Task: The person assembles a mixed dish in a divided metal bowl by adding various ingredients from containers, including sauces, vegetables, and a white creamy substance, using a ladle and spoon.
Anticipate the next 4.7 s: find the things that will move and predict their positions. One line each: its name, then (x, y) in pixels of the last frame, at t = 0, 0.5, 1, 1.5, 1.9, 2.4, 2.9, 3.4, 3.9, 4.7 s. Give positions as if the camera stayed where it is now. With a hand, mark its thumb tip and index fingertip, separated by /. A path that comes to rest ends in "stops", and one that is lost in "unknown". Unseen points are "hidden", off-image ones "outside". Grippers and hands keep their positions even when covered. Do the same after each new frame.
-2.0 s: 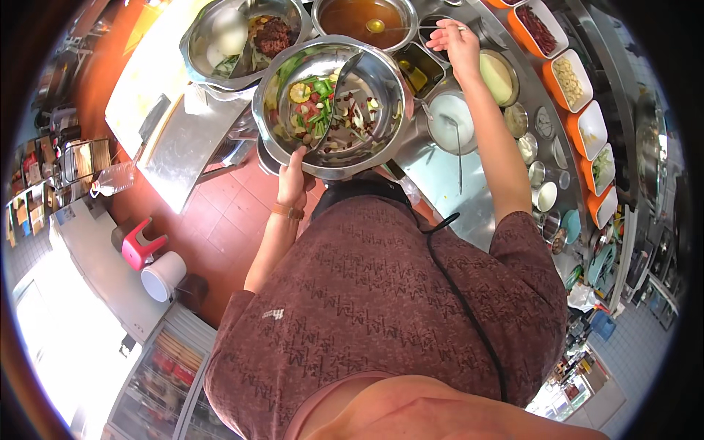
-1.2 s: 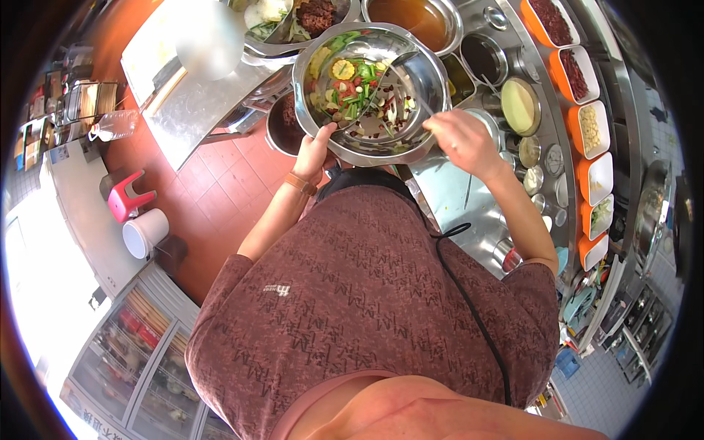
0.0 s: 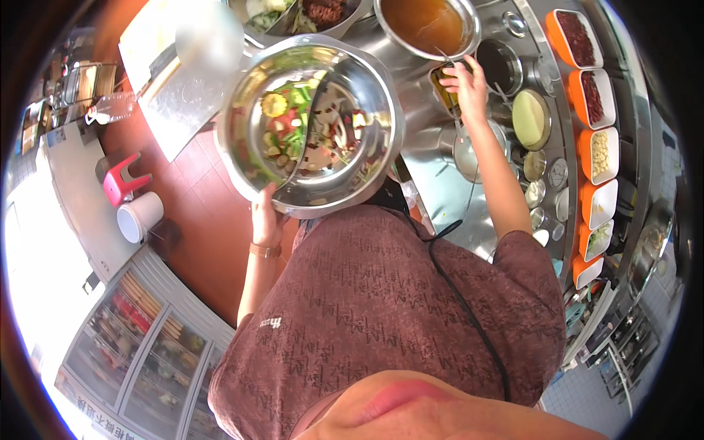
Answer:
divided metal bowl: (310, 125) (205, 196) (207, 210) (200, 199) (205, 193) (212, 157) (215, 148) stops
long-handled steel ladle: hidden (320, 127) (326, 135) (326, 132) (325, 138) (356, 174) (387, 69) (340, 73) (330, 85) (341, 61)
left hand: (272, 184)/(281, 186) (206, 246)/(213, 241) (206, 259)/(214, 256) (197, 253)/(204, 249) (196, 241)/(202, 238) (202, 208)/(207, 203) (205, 199)/(212, 196) stops
right hand: (461, 67)/(463, 59) (342, 147)/(347, 134) (347, 166)/(356, 167) (348, 174)/(355, 174) (344, 172)/(350, 175) (397, 228)/(387, 241) (434, 139)/(421, 150) (387, 130)/(381, 142) (394, 158)/(394, 165) (466, 123)/(470, 138)

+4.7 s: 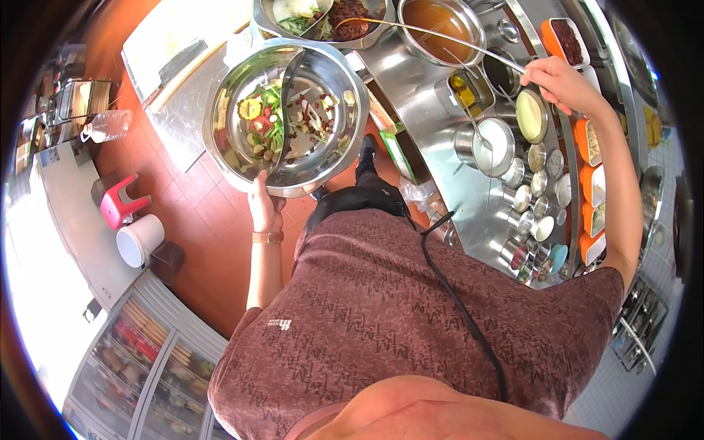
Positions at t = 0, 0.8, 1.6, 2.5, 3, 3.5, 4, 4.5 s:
divided metal bowl: (286, 117) (286, 116) (287, 117) (288, 116) (262, 120) (251, 133) (247, 145) (240, 183)
long-handled steel ladle: (451, 38) (441, 46) (443, 56) (456, 84) (385, 149) (380, 160) (414, 157) (351, 144)
left hand: (264, 172)/(268, 173) (263, 170)/(268, 171) (262, 172)/(268, 173) (262, 167)/(267, 167) (246, 168)/(252, 170) (238, 180)/(245, 182) (235, 194)/(241, 190) (240, 237)/(244, 227)
right hand: (532, 75)/(530, 87) (488, 94)/(482, 104) (483, 95)/(476, 109) (504, 152)/(490, 163) (455, 230)/(454, 226) (449, 235)/(441, 244) (460, 211)/(451, 225) (358, 157)/(363, 160)

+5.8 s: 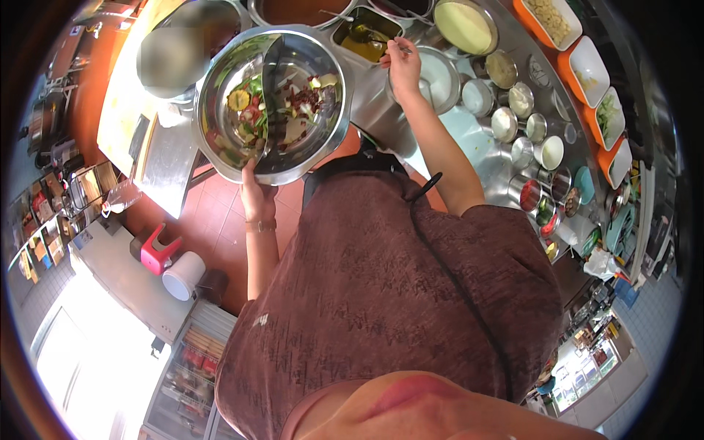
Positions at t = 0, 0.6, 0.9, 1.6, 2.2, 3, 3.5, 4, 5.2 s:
divided metal bowl: (273, 104) (284, 83) (283, 83) (294, 87) (292, 88) (279, 63) (285, 17) outside outside
steel oil ladle: (386, 45) (401, 47) (406, 49) (409, 54) (371, 88) (386, 52) stops
steel chili-oil ladle: (405, 16) (405, 16) (405, 16) (405, 16) (405, 16) (405, 16) (417, 13) (421, 5) outside
left hand: (249, 160)/(258, 152) (262, 136)/(268, 134) (264, 134)/(268, 132) (280, 134)/(289, 142) (274, 133)/(281, 138) (250, 118)/(260, 115) (247, 69)/(260, 67) (258, 40)/(267, 42) (283, 14)/(288, 23)
right hand: (390, 43)/(394, 40) (426, 51)/(418, 49) (435, 57)/(424, 54) (441, 70)/(426, 67) (398, 113)/(387, 105) (394, 53)/(388, 51) (422, 21)/(431, 20) (432, 1)/(424, 1) (424, 2)/outside

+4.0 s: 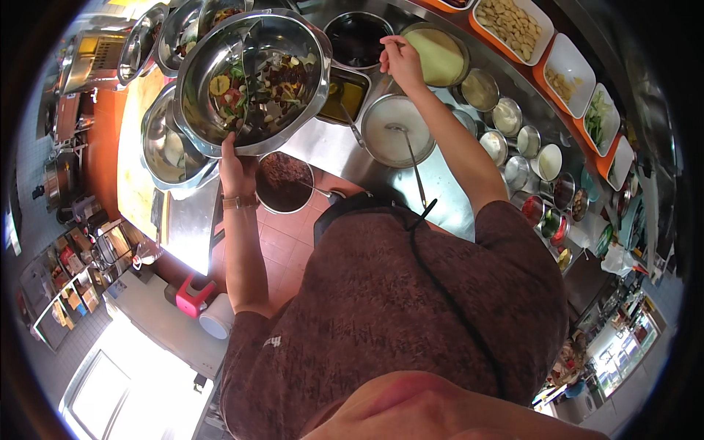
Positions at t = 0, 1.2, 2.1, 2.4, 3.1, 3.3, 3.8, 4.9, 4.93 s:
divided metal bowl: (252, 84) (264, 62) (246, 110) (245, 138) (263, 190) (271, 199) (286, 201) (297, 197) (297, 197)
steel chili-oil ladle: (376, 51) (338, 55) (383, 54) (386, 65) hidden hidden hidden hidden hidden
steel seasoning ladle: (414, 161) (414, 161) (414, 161) (414, 161) (411, 156) (418, 149) (429, 148) (428, 154) (428, 154)
left hand: (231, 134)/(241, 132) (246, 103)/(254, 108) (226, 165)/(239, 155) (226, 200)/(237, 188) (250, 247)/(259, 238) (265, 259)/(274, 255) (282, 257)/(290, 252) (285, 242)/(291, 240) (285, 242)/(291, 240)
right hand: (388, 42)/(380, 43) (359, 76)/(342, 68) (399, 56)/(394, 54) (428, 100)/(434, 85) (409, 164)/(407, 156) (422, 144)/(413, 146) (447, 143)/(435, 145) (448, 149)/(438, 149) (449, 149)/(439, 149)

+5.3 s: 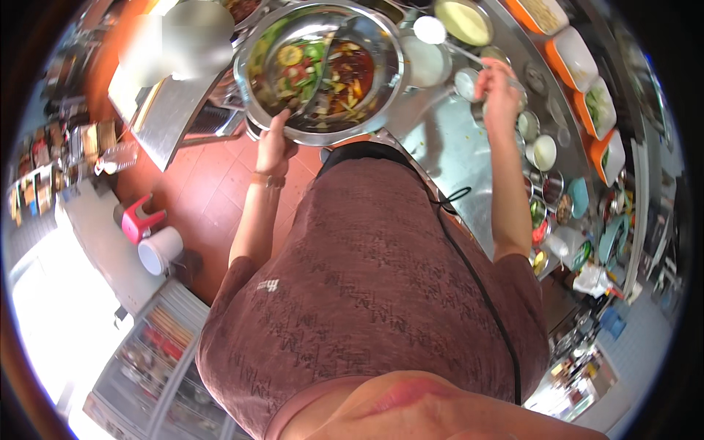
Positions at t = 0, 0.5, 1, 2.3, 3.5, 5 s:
divided metal bowl: (320, 71) (341, 71) (310, 74) (317, 71) (323, 61) (396, 31)
steel seasoning ladle: (464, 52) (370, 56) (438, 67) (460, 76) (490, 39) (493, 43)
left hand: (285, 112)/(294, 111) (303, 105)/(313, 109) (271, 121)/(278, 117) (276, 115)/(285, 114) (282, 107)/(293, 104) (358, 58)/(365, 65)
right hand: (496, 65)/(482, 61) (401, 73)/(389, 58) (433, 83)/(431, 75) (478, 83)/(466, 80) (478, 54)/(477, 45) (503, 65)/(499, 54)

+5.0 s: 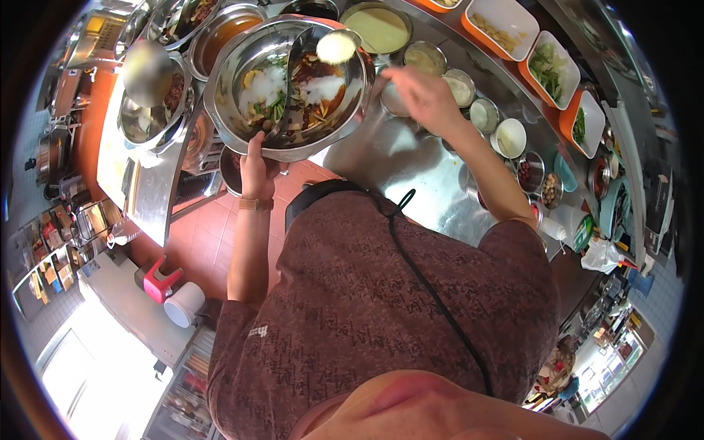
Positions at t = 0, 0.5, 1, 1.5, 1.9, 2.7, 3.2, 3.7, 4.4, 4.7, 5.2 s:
divided metal bowl: (289, 87) (287, 95) (284, 107) (291, 110) (303, 110) (305, 130) (282, 136) (278, 127) (297, 127) (294, 128) (289, 135)
steel seasoning ladle: (372, 64) (392, 33) (397, 36) (407, 40) (388, 23) (366, 38) (374, 47) (377, 60) hidden hidden hidden
small metal spoon: hidden hidden hidden hidden hidden hidden hidden (508, 152) (518, 134) (438, 113) (419, 112)
left hand: (262, 133)/(273, 134) (257, 147)/(267, 150) (254, 162)/(266, 160) (257, 165)/(271, 163) (271, 156)/(281, 160) (272, 175)/(282, 168) (246, 192)/(256, 183) (245, 190)/(255, 180) (270, 192)/(277, 181) (266, 194)/(276, 183) (265, 201)/(271, 190)
right hand: (402, 78)/(394, 68) (387, 39)/(386, 35) (409, 34)/(400, 34) (422, 38)/(412, 38) (420, 24)/(404, 25) (399, 35)/(385, 34) (381, 71)/(376, 51) (514, 156)/(513, 160) (518, 139)/(515, 132) (451, 114)/(441, 110) (431, 109)/(422, 109)

